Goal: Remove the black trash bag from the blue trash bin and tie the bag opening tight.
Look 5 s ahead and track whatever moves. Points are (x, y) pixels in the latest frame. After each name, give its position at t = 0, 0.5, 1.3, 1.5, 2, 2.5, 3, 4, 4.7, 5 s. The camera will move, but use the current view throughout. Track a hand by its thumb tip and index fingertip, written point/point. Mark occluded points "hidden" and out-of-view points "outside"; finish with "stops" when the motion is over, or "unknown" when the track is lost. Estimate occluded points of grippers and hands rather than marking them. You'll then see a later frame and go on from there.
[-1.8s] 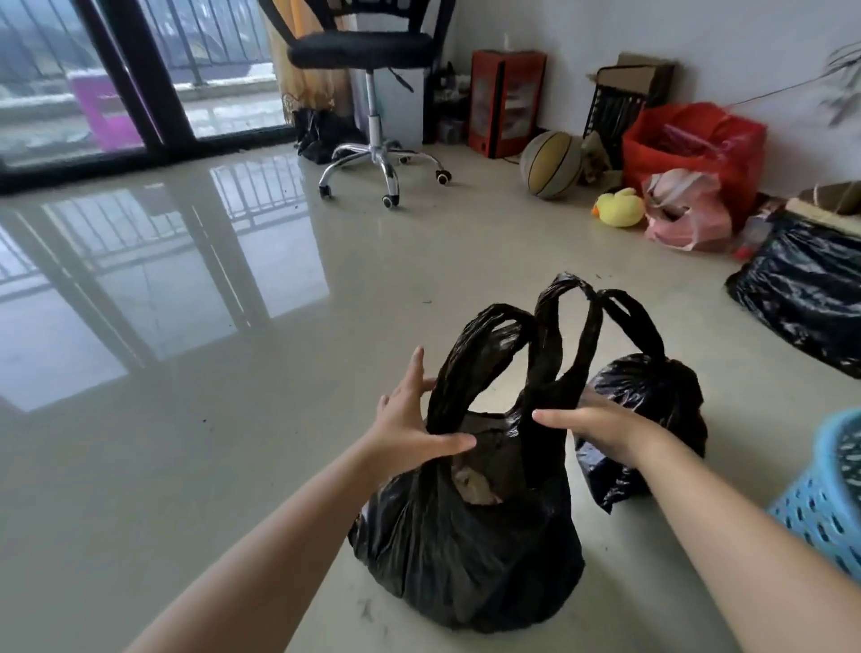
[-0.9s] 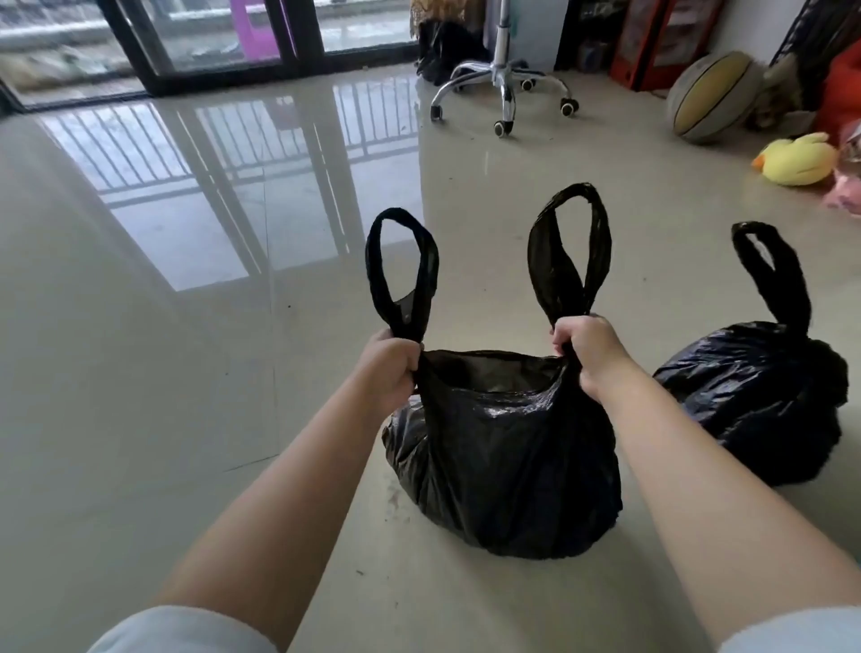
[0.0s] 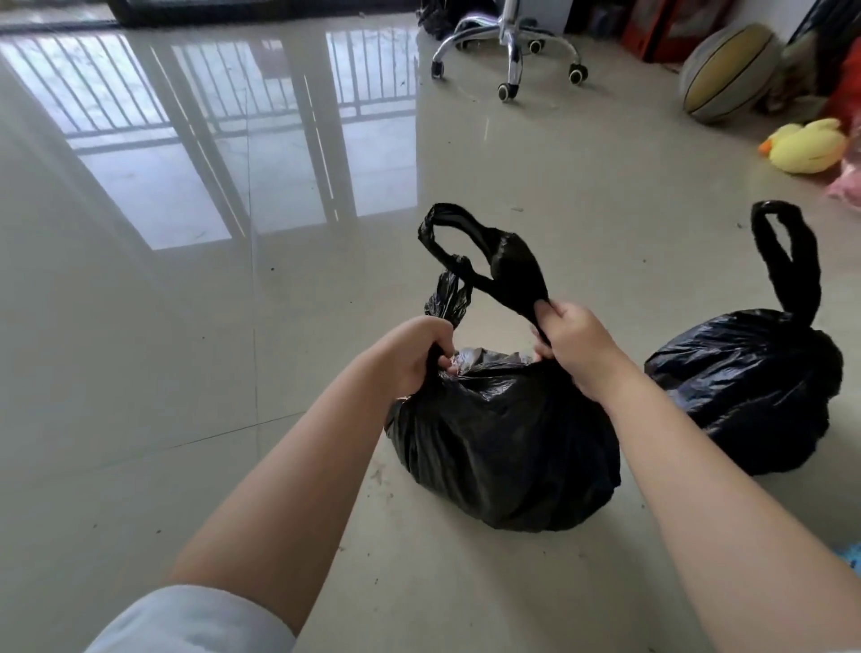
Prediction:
black trash bag: (506, 439) (508, 464) (511, 448) (510, 452) (513, 461) (515, 439) (516, 447) (486, 435) (496, 440) (503, 435)
left hand: (448, 352)/(445, 345) (489, 307)/(491, 353) (484, 343)/(502, 331) (485, 359)/(493, 354) (497, 363)/(522, 356) (495, 337)/(516, 338) (498, 318)/(516, 322) (375, 325)/(361, 362) (417, 402)/(424, 399) (436, 339)/(444, 349)
right hand: (531, 303)/(532, 326) (500, 377)/(491, 407) (544, 307)/(528, 332) (571, 358)/(527, 378) (555, 410)/(542, 409) (547, 329)/(537, 305) (573, 273)/(576, 279) (550, 379)/(598, 410) (576, 390)/(581, 404) (563, 386)/(599, 399)

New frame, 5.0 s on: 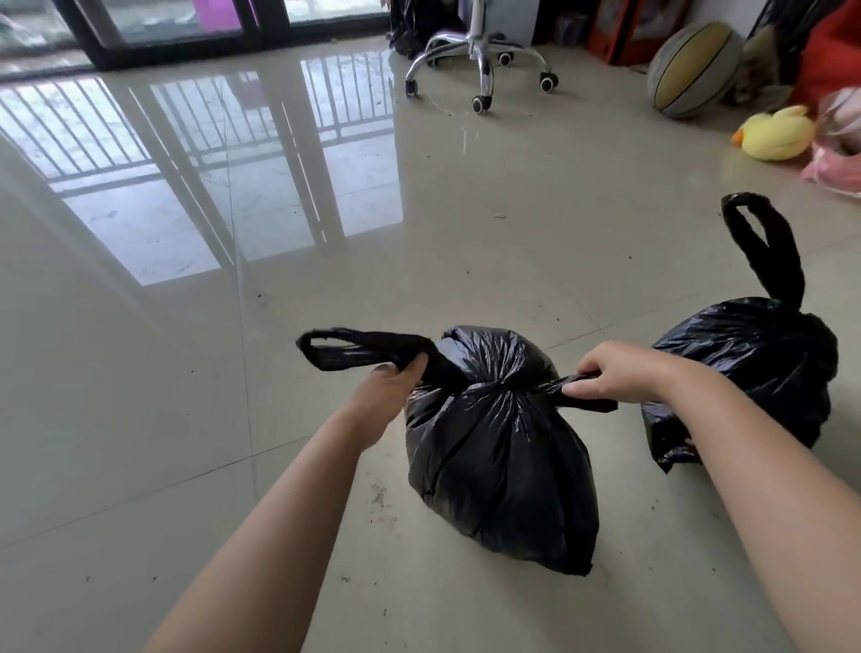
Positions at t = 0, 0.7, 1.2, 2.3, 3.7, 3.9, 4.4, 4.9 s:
black trash bag: (500, 447) (454, 494) (461, 488) (518, 454) (497, 489) (501, 492) (501, 488) (489, 510)
left hand: (424, 353)/(434, 363) (485, 434)/(454, 365) (471, 374)/(450, 384) (461, 359)/(477, 365) (442, 377)/(453, 373) (443, 371)/(450, 382) (466, 381)/(487, 367) (469, 418)/(470, 412)
right hand: (558, 391)/(594, 402) (585, 393)/(576, 392) (604, 303)/(589, 299) (531, 347)/(545, 382) (505, 400)/(488, 403) (497, 400)/(487, 403) (509, 408)/(493, 410) (511, 400)/(483, 381)

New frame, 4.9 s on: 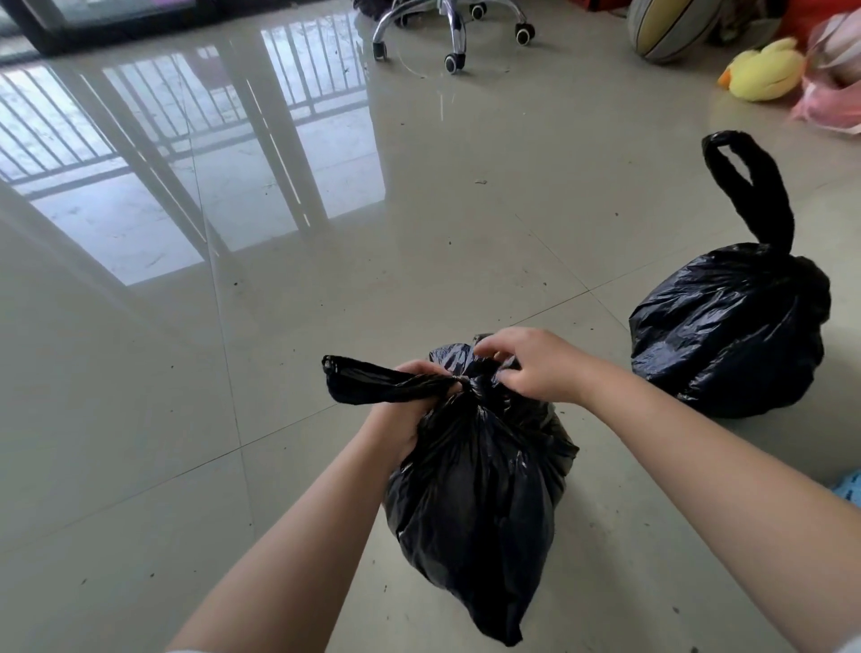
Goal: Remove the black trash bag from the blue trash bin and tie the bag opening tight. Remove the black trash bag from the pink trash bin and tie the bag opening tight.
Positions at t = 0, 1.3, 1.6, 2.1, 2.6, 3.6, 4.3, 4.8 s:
black trash bag: (479, 482) (481, 489) (471, 485) (488, 454) (530, 384) hidden hidden hidden
black trash bag: (730, 330) (730, 330) (730, 330) (802, 297) outside hidden hidden hidden
left hand: (454, 392)/(453, 385) (430, 371)/(428, 389) (437, 325)/(445, 331) (614, 199)/(626, 206) outside unknown
right hand: (496, 369)/(467, 352) (514, 424)/(526, 431) (598, 319)/(584, 319) (709, 183)/(735, 208) outside unknown

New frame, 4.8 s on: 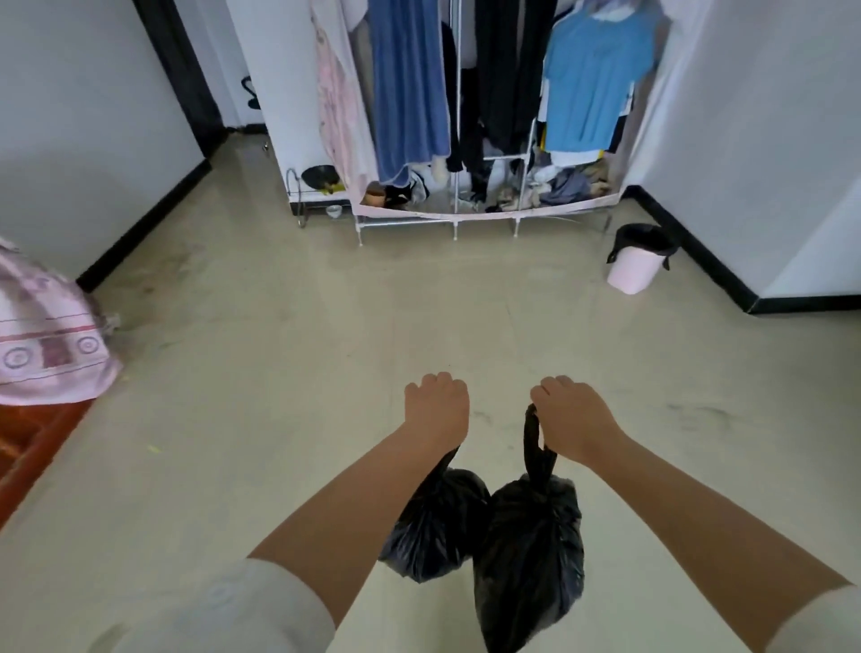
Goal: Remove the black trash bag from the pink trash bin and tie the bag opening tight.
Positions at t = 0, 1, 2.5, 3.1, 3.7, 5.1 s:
black trash bag: (437, 522) (525, 258) (539, 250) stops
black trash bag: (530, 559) (585, 228) (574, 243) stops
left hand: (443, 400)/(449, 392) (548, 155)/(544, 159) (558, 204)/(556, 207) (610, 194)/(605, 195) (653, 225)/(645, 226) (641, 244)/(640, 248)
right hand: (545, 403)/(534, 393) (602, 147)/(601, 148) (587, 202)/(587, 206) (627, 193)/(621, 195) (680, 236)/(676, 234) (662, 249)/(668, 249)

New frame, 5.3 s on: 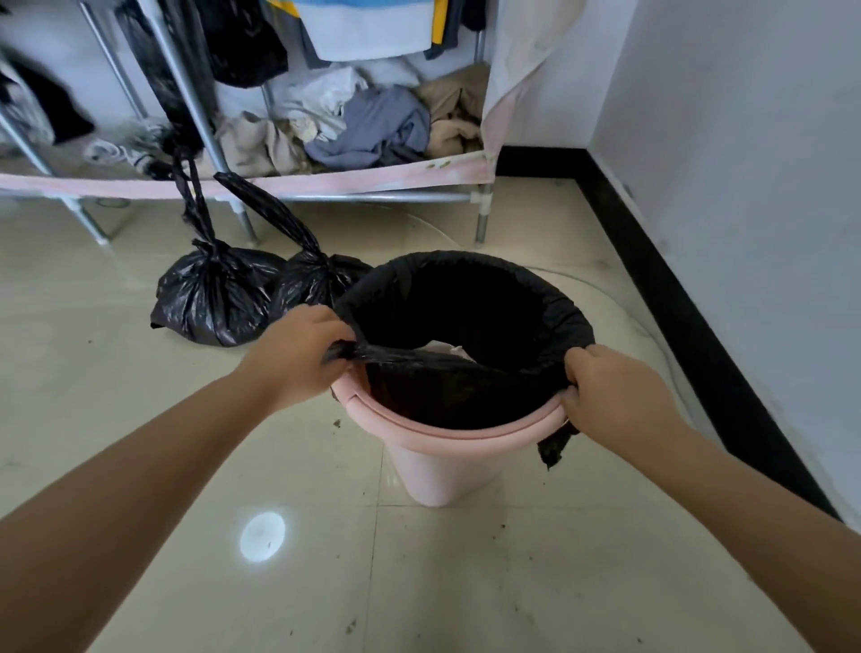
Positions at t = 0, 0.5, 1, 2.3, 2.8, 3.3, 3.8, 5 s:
black trash bag: (464, 337) (458, 330) (459, 330) outside outside outside (47, 457) outside
left hand: (347, 354)/(353, 337) (325, 375)/(329, 348) (300, 347)/(297, 333) unknown
right hand: (562, 371)/(571, 374) (602, 416)/(623, 431) (609, 309)/(604, 312) unknown

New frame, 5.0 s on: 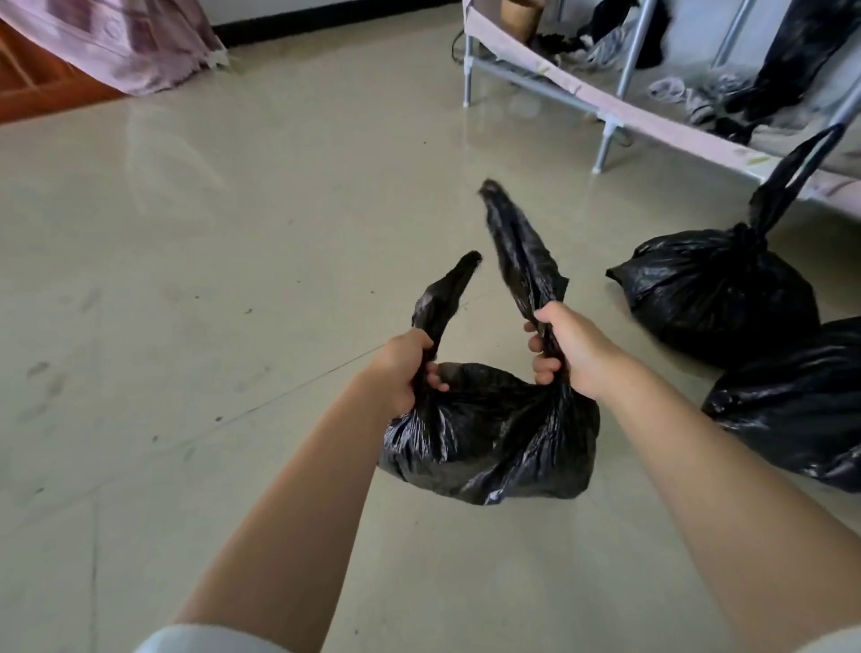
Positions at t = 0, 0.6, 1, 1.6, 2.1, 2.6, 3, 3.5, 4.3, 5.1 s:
black trash bag: (491, 434) (468, 445) (473, 455) (471, 438) (471, 427) (480, 440) (485, 428) (487, 442) (486, 449) (482, 457)
left hand: (428, 346)/(432, 357) (450, 374)/(452, 383) (413, 334)/(437, 364) (435, 375)/(449, 357) (404, 336)/(408, 325) (406, 362)/(388, 346) (377, 303)/(393, 333) (327, 340)/(324, 370) (376, 411)/(366, 405) (422, 316)/(425, 346)
right hand: (529, 316)/(529, 333) (470, 360)/(477, 381) (469, 404)/(483, 411) (486, 354)/(470, 341) (510, 317)/(495, 327) (478, 383)/(461, 372) (546, 285)/(551, 288) (577, 323)/(593, 345) (571, 379)/(609, 355) (582, 336)/(579, 338)

